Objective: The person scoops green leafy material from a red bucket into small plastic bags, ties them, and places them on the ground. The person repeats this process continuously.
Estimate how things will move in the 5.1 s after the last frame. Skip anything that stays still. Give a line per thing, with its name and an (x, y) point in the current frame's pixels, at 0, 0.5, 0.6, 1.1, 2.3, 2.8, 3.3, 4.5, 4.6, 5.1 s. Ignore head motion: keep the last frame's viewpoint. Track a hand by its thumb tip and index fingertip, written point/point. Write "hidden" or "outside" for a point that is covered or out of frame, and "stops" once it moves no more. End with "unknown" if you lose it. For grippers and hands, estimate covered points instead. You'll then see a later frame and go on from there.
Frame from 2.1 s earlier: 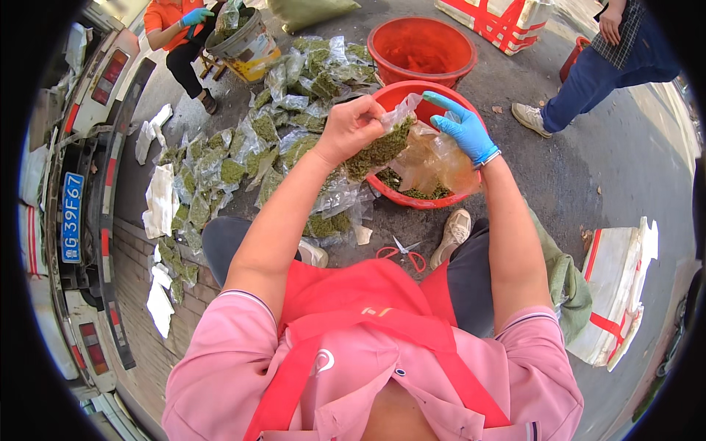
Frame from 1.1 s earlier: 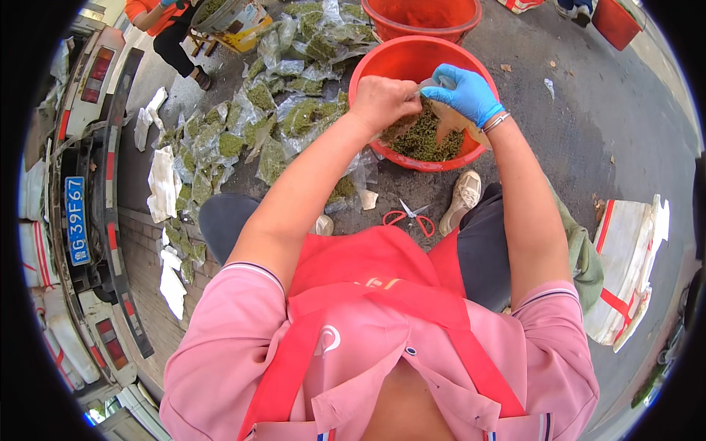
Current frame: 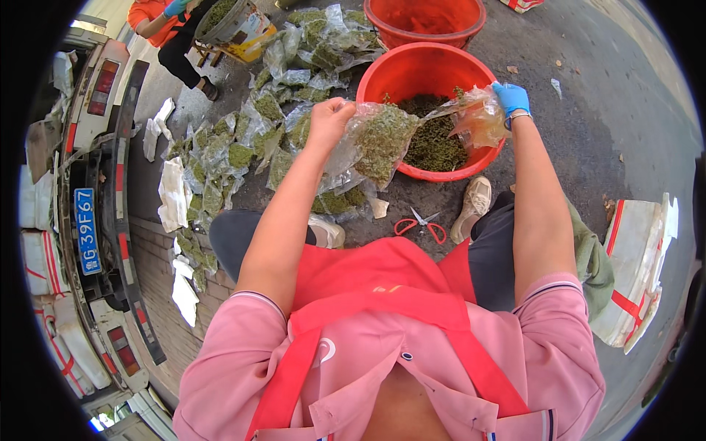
empty stained clear plastic bag: (479, 119) (466, 134) (459, 141) (464, 111) (460, 139) (463, 143) (514, 139) (553, 285) (554, 299) hidden
clear plastic packet of greens: (377, 141) (395, 130) (398, 116) (404, 94) (421, 107) (422, 99) (504, 57) (563, 272) (564, 266) hidden
green woven sack: (589, 262) (589, 262) (589, 262) (589, 262) (589, 262) (589, 262) (589, 262) (568, 263) (568, 261) (558, 249)
left hand: (352, 107)/(350, 118) (376, 79)/(391, 86) (369, 70)/(381, 74) (380, 69)/(392, 70) (393, 106)/(394, 105) (387, 128)/(384, 124) (413, 113)/(412, 107) (545, 259)/(545, 240) (557, 273)/(555, 260) (576, 212)/(572, 197)
right hand: (492, 85)/(494, 90) (460, 104)/(464, 105) (452, 106)/(452, 101) (412, 127)/(420, 122) (451, 83)/(448, 90) (454, 93)/(453, 98) (550, 90)/(546, 81) (540, 289)/(541, 285) (532, 273)/(532, 273) (554, 213)/(555, 215)

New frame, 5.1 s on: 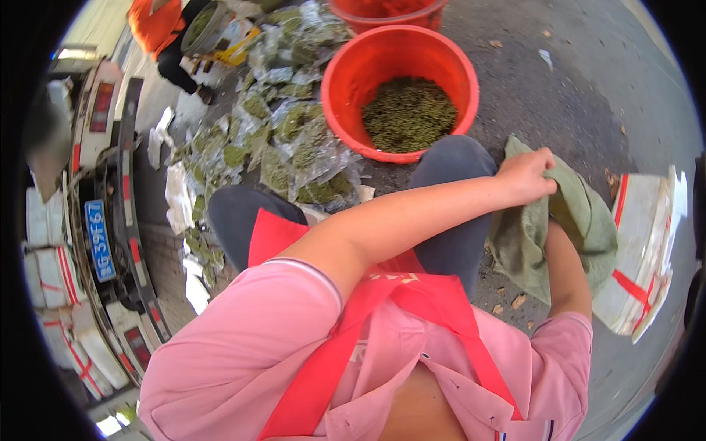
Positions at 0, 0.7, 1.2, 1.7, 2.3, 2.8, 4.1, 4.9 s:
green woven sack: (548, 226) (585, 250) (566, 227) stops
clear plastic packet of greens: (312, 149) (317, 137) (273, 126) (344, 151) (396, 127) (372, 130) (380, 103) (364, 110)
left hand: (553, 183)/(548, 166) (312, 153)/(303, 147) (261, 120)/(261, 120) (330, 147)/(323, 151) (359, 118)/(347, 132) (330, 112)/(327, 127) (349, 134)/(351, 126) (328, 118)/(341, 112)
right hand: (546, 188)/(549, 189) (631, 260)/(632, 261) (312, 126)/(307, 72) (341, 110)/(338, 118) (418, 76)/(422, 88) (459, 70)/(460, 78) (416, 60)/(406, 68) (408, 80)/(406, 76)

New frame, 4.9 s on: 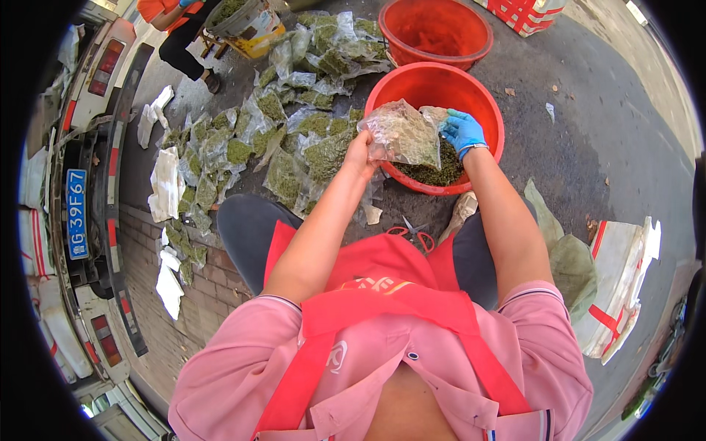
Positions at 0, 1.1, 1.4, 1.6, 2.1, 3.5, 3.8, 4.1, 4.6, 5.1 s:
clear plastic packet of greens: (404, 135) (424, 106) (420, 99) (416, 96) (408, 113) (430, 124) (439, 112) (434, 121) (429, 111) (427, 116)
left hand: (370, 134)/(382, 132) (376, 92)/(389, 97) (408, 116)/(414, 120) (407, 111)/(417, 112) (440, 127)/(436, 107) (429, 107)/(426, 102) (422, 101)/(421, 96) (421, 106)/(415, 103) (421, 94)/(411, 83) (418, 81)/(416, 78)
right hand: (450, 117)/(448, 112) (447, 107)/(445, 111) (454, 102)/(449, 113) (455, 100)/(446, 112) (447, 104)/(444, 126) (459, 122)/(457, 116) (466, 114)/(462, 110) (466, 110)/(461, 106) (462, 108)/(456, 100) (456, 106)/(448, 101)

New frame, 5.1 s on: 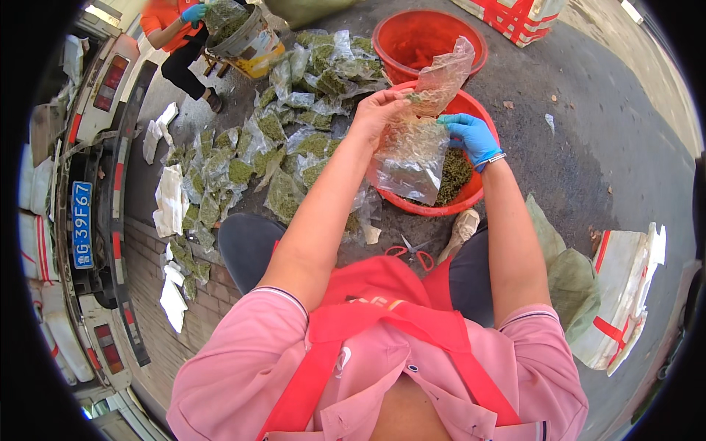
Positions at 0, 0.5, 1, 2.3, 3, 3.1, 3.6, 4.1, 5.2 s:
clear plastic packet of greens: (419, 138) (416, 138) (409, 130) (433, 138) (437, 122) (441, 121) (430, 151) (421, 178) (421, 199)
clear plastic packet of greens: (313, 173) (313, 173) (313, 173) (313, 173) (313, 173) (316, 173) (319, 182) (373, 153) (377, 177)
left hand: (408, 104)/(406, 101) (422, 119)/(423, 116) (407, 120)/(403, 117) (395, 136)/(396, 136) (384, 166)/(383, 155) (341, 183)/(333, 174) (310, 160)/(309, 162) (364, 137)/(363, 138) (354, 146)/(349, 147)
right hand: (448, 126)/(440, 121) (440, 118)/(444, 94) (440, 121)/(440, 110) (450, 122)/(447, 112) (438, 118)/(441, 108) (442, 117)/(442, 100) (426, 135)/(429, 133) (399, 142)/(392, 118) (402, 186)/(408, 164)

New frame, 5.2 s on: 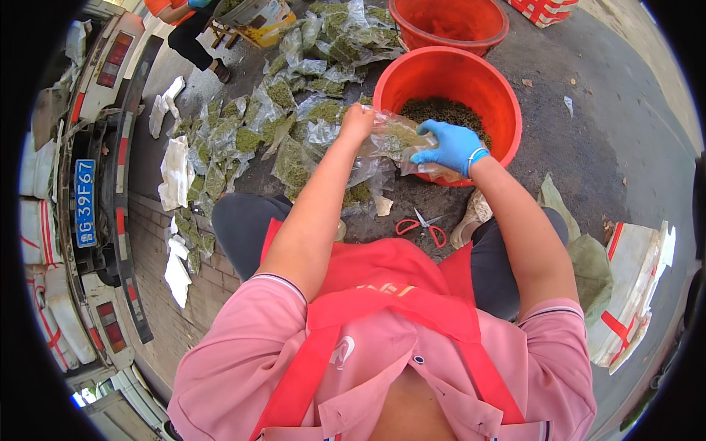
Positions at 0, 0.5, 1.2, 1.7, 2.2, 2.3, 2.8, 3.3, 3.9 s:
clear plastic packet of greens: (441, 168) (473, 146) (481, 71) (500, 95) (522, 107) (524, 112) (491, 135) (488, 128) (481, 133)
clear plastic packet of greens: (395, 141) (426, 136) (462, 117) (468, 134) (450, 103) (449, 94) (445, 70) (436, 81) (446, 114)
left hand: (370, 110)/(365, 111) (379, 116)/(377, 109) (447, 139)/(424, 130) (445, 135)/(446, 118) (421, 88)/(418, 90) (420, 77)/(419, 80) (407, 63)/(409, 67) (415, 89)/(420, 89) (429, 104)/(420, 80)
right hand: (422, 152)/(429, 129) (450, 111)/(450, 110) (485, 47)/(472, 41) (499, 41)/(477, 34) (543, 63)/(525, 57) (542, 68)/(525, 66) (477, 93)/(473, 78) (475, 97)/(475, 96) (468, 109)/(471, 104)

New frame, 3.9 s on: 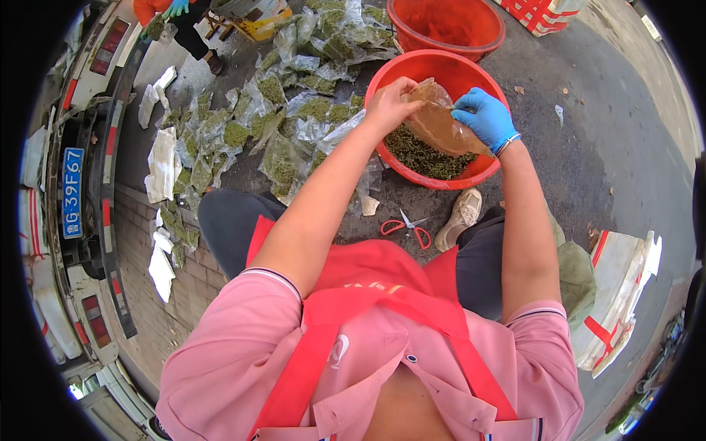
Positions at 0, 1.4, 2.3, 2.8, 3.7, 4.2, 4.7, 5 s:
clear plastic packet of greens: (470, 139) (457, 140) (441, 128) (435, 123) (420, 131) (488, 143) (474, 136) (477, 131)
clear plastic packet of greens: (437, 119) (431, 92) (437, 124) (430, 119) (418, 126) (491, 141) (477, 134) (477, 128)
clear plastic packet of greens: (267, 132) (267, 132) (276, 122) (273, 125) (377, 93) (415, 125) (410, 142) (401, 141)
left hand: (420, 108)/(413, 83) (435, 141)/(440, 117) (270, 133)/(268, 135) (270, 142)/(259, 139) (357, 74)/(358, 75) (377, 100)/(376, 104) (384, 106)/(383, 111) (391, 107)/(396, 114)
right hand: (459, 115)/(462, 110) (438, 103)/(440, 98) (458, 113)/(446, 105) (435, 102)/(448, 104) (403, 99)/(413, 77) (494, 113)/(497, 119) (485, 112)/(481, 107) (417, 155)/(419, 149)

